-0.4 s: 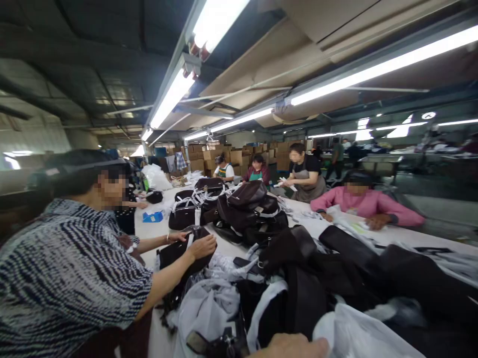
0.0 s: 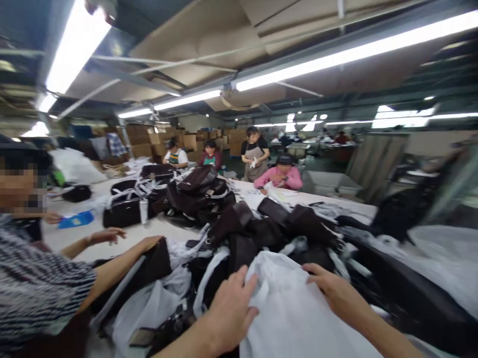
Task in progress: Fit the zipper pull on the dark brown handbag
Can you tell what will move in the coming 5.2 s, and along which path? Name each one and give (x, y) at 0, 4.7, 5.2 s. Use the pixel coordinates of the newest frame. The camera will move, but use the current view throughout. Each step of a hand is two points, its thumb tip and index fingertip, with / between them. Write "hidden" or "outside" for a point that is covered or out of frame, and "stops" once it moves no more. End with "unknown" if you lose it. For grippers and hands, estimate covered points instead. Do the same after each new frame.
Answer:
dark brown handbag with wrapped handles: (223, 288) (224, 309) (218, 327)
white serrated tie strip: hidden (217, 263) (228, 268)
left hand: (261, 316)/(261, 280) (210, 302)/(213, 300) (229, 290)/(224, 297)

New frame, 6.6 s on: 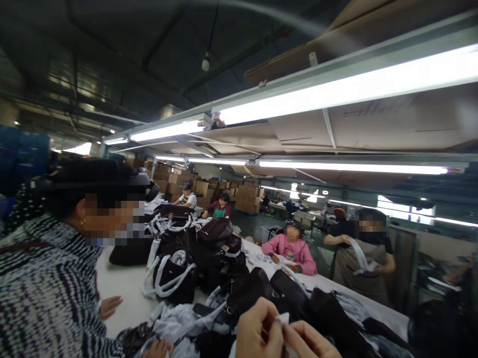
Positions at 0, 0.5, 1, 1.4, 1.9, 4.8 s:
white serrated tie strip: (283, 321) (286, 329) (284, 331) (282, 328) (276, 323) (240, 342)
left hand: (283, 320)/(278, 332) (279, 331)/(284, 355) (277, 334)/(286, 355) (274, 334)/(284, 351) (269, 327)/(281, 336) unknown

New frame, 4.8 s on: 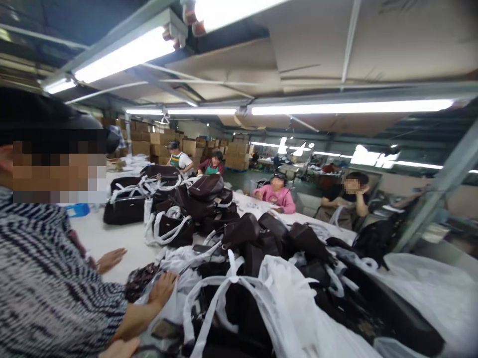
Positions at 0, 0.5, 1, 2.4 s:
dark brown handbag with wrapped handles: (232, 326) (232, 326) (187, 336) outside

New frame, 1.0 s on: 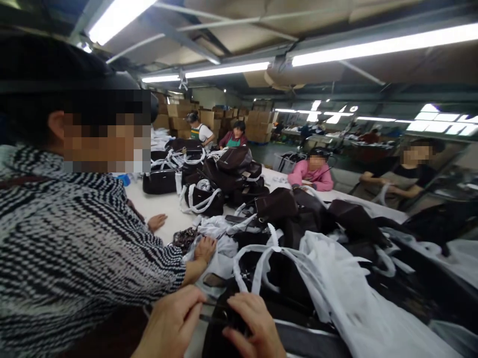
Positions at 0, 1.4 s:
dark brown handbag with wrapped handles: (273, 316) (320, 348)
right hand: (229, 330)/(225, 307) (226, 315)/(222, 310)

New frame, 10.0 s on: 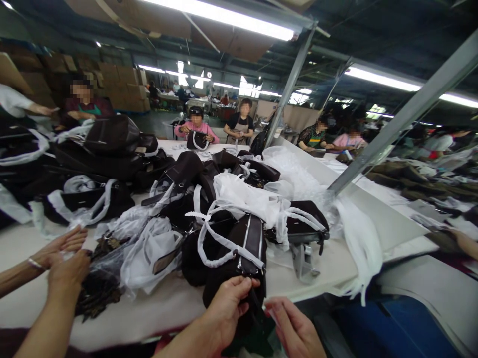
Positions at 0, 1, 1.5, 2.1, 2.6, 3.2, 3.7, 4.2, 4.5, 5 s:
dark brown handbag with wrapped handles: (233, 261) (243, 264) (238, 248) (239, 229) (238, 227) (241, 226) (243, 228) (242, 229) stops
dark brown zipper pull: (254, 301) (263, 270) (267, 257) (270, 255) (271, 250) (277, 244) (289, 270) stops
small white protective sleeve: (269, 303) (297, 284) (286, 260) (288, 252) (288, 247) (291, 248) (305, 274) (300, 272) (302, 274) (298, 273)
left hand: (255, 281)/(253, 284) (263, 279)/(274, 275) (269, 274)/(279, 286) (272, 267)/(269, 272) (266, 262)/(266, 264) (277, 247)/(272, 257) (288, 266)/(279, 276) (281, 264)/(277, 274) stops
right hand: (267, 299)/(261, 312) (285, 287)/(274, 272) (265, 266)/(266, 268) (274, 257)/(266, 252) (272, 252)/(268, 247) (278, 246)/(275, 247) (308, 282)/(304, 276) (300, 276)/(297, 277) (302, 276)/(299, 278) (299, 275)/(296, 276)

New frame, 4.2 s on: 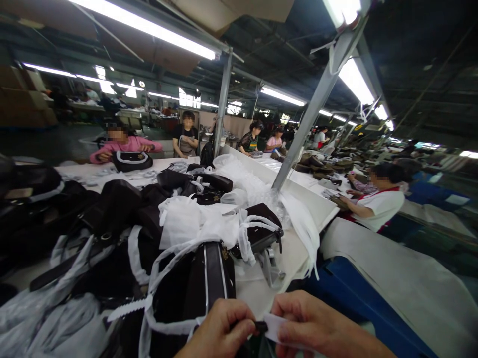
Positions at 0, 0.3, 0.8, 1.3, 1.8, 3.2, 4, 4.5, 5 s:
dark brown handbag with wrapped handles: (198, 290) (197, 291) (197, 293) (194, 295) (190, 298) (192, 301) (188, 307) (185, 306) (188, 325)
dark brown zipper pull: (261, 326) (261, 328) (261, 325) (263, 325) (260, 323) (254, 322) (244, 350) (234, 344) outside
small white protective sleeve: (275, 327) (277, 329) (272, 327) (277, 327) (277, 328) (266, 331) (260, 352) (242, 350) outside
left hand: (253, 326)/(251, 341) (253, 328)/(252, 344) (253, 326)/(253, 342) (253, 326)/(254, 342) (251, 324)/(255, 340) (252, 328)/(258, 327) outside/(242, 357) (220, 342)/(232, 327) outside
right hand: (276, 338)/(273, 336) (278, 337)/(276, 335) (274, 331)/(271, 332) (282, 337)/(280, 341) (282, 342)/(281, 343) (267, 332)/(278, 345) (259, 354)/outside (237, 356)/outside outside

